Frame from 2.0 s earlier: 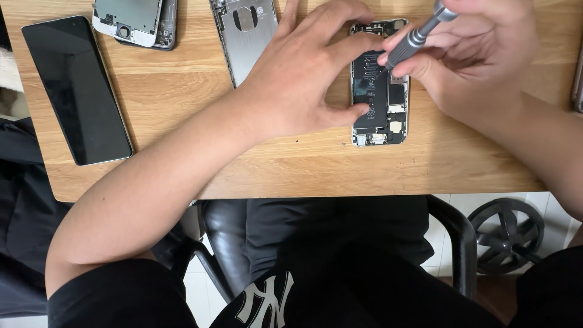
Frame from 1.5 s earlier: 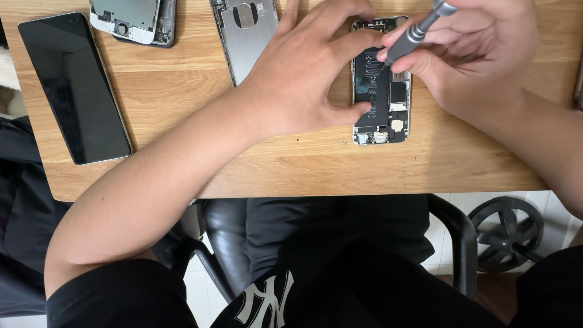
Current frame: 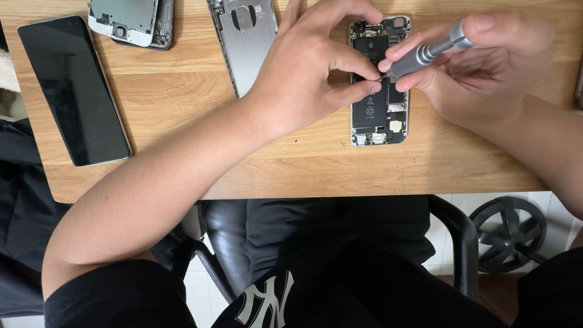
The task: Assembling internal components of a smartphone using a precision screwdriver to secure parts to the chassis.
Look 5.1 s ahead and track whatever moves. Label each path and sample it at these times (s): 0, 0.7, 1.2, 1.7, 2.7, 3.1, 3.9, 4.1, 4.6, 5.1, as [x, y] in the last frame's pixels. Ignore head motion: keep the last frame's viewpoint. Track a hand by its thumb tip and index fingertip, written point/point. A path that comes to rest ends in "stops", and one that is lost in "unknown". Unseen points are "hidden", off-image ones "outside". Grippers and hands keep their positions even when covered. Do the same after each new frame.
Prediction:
gray precision screwdriver: [425, 55] [427, 70] [394, 108] [392, 104] [469, 74] [453, 80] [437, 109] [437, 107] [438, 106] [443, 107]
left hand: [381, 87]/[383, 82] [370, 105]/[389, 41] [360, 111]/[377, 47] [363, 110]/[377, 47] [361, 114]/[375, 49] stops
right hand: [466, 31]/[393, 61] [459, 36]/[402, 80] [401, 136]/[395, 75] [403, 129]/[398, 72] [535, 53]/[430, 79] [474, 77]/[428, 103] [471, 108]/[417, 104] [451, 127]/[484, 110] [452, 116]/[498, 105] [480, 107]/[430, 98]

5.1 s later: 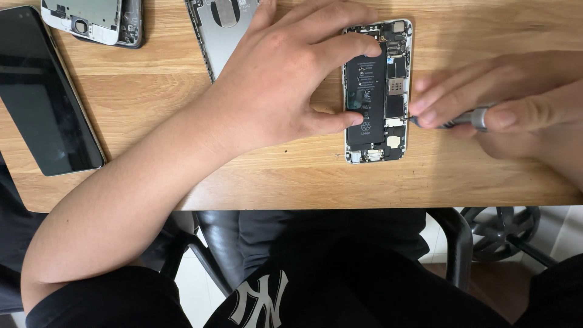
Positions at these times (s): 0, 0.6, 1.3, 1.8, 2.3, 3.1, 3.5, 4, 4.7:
gray precision screwdriver: [450, 119] [453, 131] [420, 44] [410, 48] [458, 48] [468, 51] [461, 49] [460, 48] outside
left hand: [356, 128]/[374, 51] [356, 128]/[375, 52] [355, 40]/[340, 41] [325, 53]/[350, 43] [372, 96]/[375, 79] [386, 89]/[380, 89] [388, 93]/[385, 90] [381, 107]/[391, 75] [357, 132]/[356, 11]
right hand: [492, 123]/[436, 107] [488, 143]/[437, 130] [377, 77]/[384, 63] [383, 69]/[429, 14] [417, 57]/[427, 66] [438, 50]/outside [498, 31]/[440, 50] [513, 46]/[497, 38] [439, 9]/outside

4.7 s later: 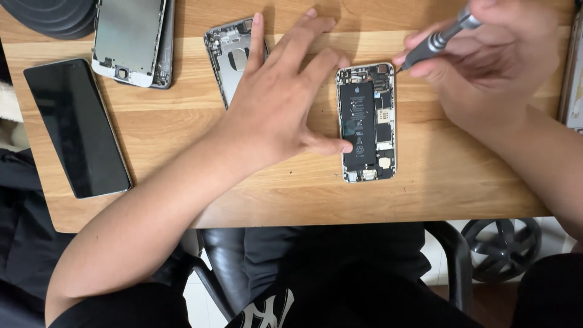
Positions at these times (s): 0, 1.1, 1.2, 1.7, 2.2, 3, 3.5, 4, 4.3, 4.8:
gray precision screwdriver: [436, 42] [427, 61] [427, 63] [433, 72] [424, 70] [406, 90] [422, 96] [420, 97] [420, 97] [413, 102]
left hand: [351, 156]/[344, 61] [351, 160]/[340, 67] [351, 159]/[340, 68] [348, 158]/[335, 72] [349, 158]/[336, 71] [358, 153]/[361, 83] [371, 132]/[370, 123] [371, 132]/[374, 123] stops
right hand: [409, 60]/[480, 13] [434, 74]/[468, 36] [420, 97]/[469, 38] [434, 79]/[453, 74] [398, 95]/[453, 46] [406, 97]/[438, 64] [421, 98]/[442, 93] [429, 100]/[419, 113] [464, 79]/[401, 107] [397, 117]/[418, 97]

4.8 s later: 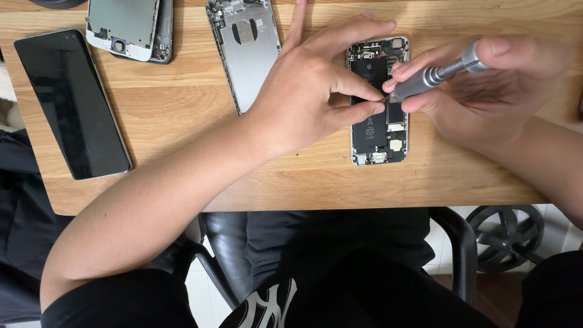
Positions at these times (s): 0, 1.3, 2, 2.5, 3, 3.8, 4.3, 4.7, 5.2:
gray precision screwdriver: [432, 77] [402, 136] [397, 139] [401, 156] [402, 154] [418, 159] [391, 145] [416, 68] [415, 72]
left hand: [386, 111]/[390, 103] [364, 152]/[393, 82] [364, 155]/[392, 79] [358, 159]/[393, 81] [363, 158]/[393, 82] [360, 157]/[392, 81] [363, 138]/[378, 81] [317, 70]/[351, 54] [328, 66]/[361, 77]
right hand: [413, 94]/[438, 70] [411, 148]/[419, 123] [409, 144]/[413, 126] [418, 173]/[387, 146] [416, 178]/[425, 156] [431, 176]/[409, 163] [413, 159]/[392, 145] [390, 97]/[434, 36] [394, 96]/[453, 40]

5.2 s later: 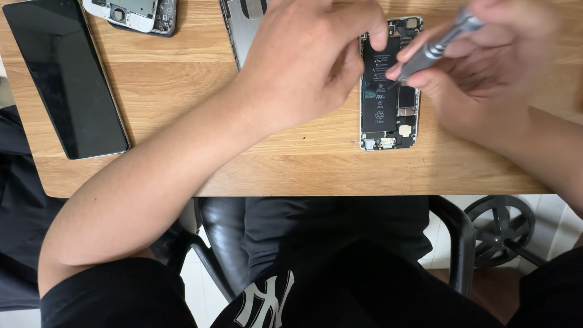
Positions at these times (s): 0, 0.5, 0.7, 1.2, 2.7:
gray precision screwdriver: [433, 50] [483, 41] [485, 39] [480, 44] [461, 75]
left hand: [342, 44]/[376, 55] [404, 114]/[399, 97] [403, 114]/[401, 96] [406, 110]/[401, 98] [371, 56]/[392, 42]
right hand: [407, 78]/[477, 13] [436, 65]/outside [439, 66]/outside [439, 69]/outside [456, 104]/[419, 87]

